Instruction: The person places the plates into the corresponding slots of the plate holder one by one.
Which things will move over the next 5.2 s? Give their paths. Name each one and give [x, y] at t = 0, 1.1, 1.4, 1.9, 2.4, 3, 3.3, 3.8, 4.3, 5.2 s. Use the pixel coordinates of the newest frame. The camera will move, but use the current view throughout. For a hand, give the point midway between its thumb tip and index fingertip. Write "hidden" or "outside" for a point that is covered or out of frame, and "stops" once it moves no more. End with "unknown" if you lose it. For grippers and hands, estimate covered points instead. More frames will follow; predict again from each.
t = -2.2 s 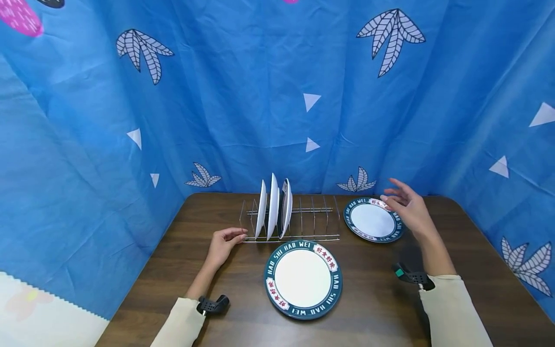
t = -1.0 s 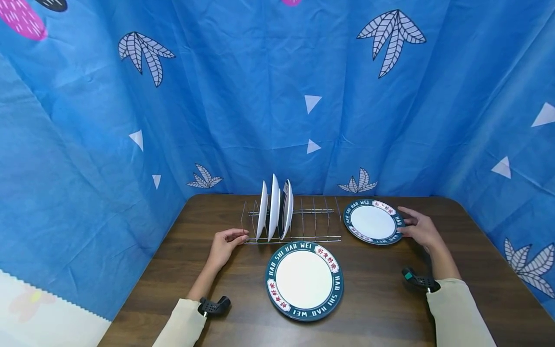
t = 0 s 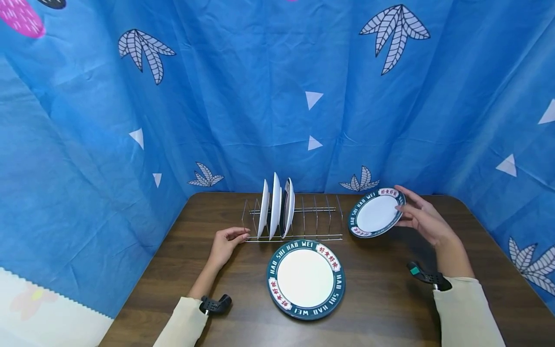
small teal-rimmed plate: [376, 213] [376, 198] [369, 198] [353, 199] [327, 198] [303, 205] stops
right hand: [398, 196] [401, 182] [396, 182] [377, 182] [343, 179] [308, 187] [300, 193] [299, 195] [312, 207] [332, 252]

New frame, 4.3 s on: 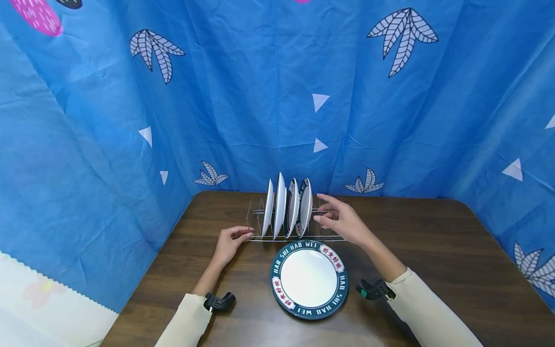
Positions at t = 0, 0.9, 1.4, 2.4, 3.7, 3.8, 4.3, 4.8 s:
large teal-rimmed plate: [310, 279] [310, 279] [309, 279] [314, 280] [344, 241] [348, 237] [360, 220] [355, 206]
right hand: [316, 208] [336, 252] [332, 259] [331, 256] [375, 215] [380, 212] [393, 197] [380, 183]

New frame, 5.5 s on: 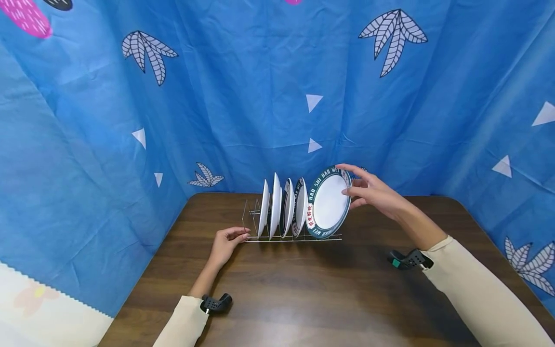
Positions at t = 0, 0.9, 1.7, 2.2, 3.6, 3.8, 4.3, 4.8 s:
large teal-rimmed plate: [329, 201] [314, 198] [313, 204] [313, 204] [313, 204] [313, 204] [315, 201] [318, 199]
left hand: [246, 235] [246, 235] [246, 235] [247, 234] [246, 234] [246, 234] [251, 242] [259, 249]
right hand: [340, 178] [316, 175] [311, 181] [312, 181] [344, 215] [343, 217] [346, 211] [347, 205]

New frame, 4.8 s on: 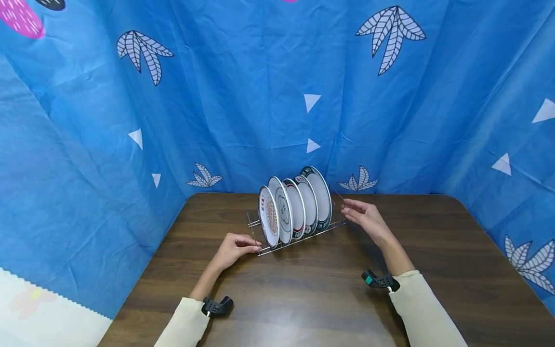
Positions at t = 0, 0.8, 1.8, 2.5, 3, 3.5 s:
wire plate rack with plates: [296, 221] [296, 223] [297, 228] stops
left hand: [257, 250] [239, 215] [250, 246] [251, 200] [255, 206] [256, 215]
right hand: [346, 205] [327, 202] [335, 196] [329, 218] [324, 218] [332, 214]

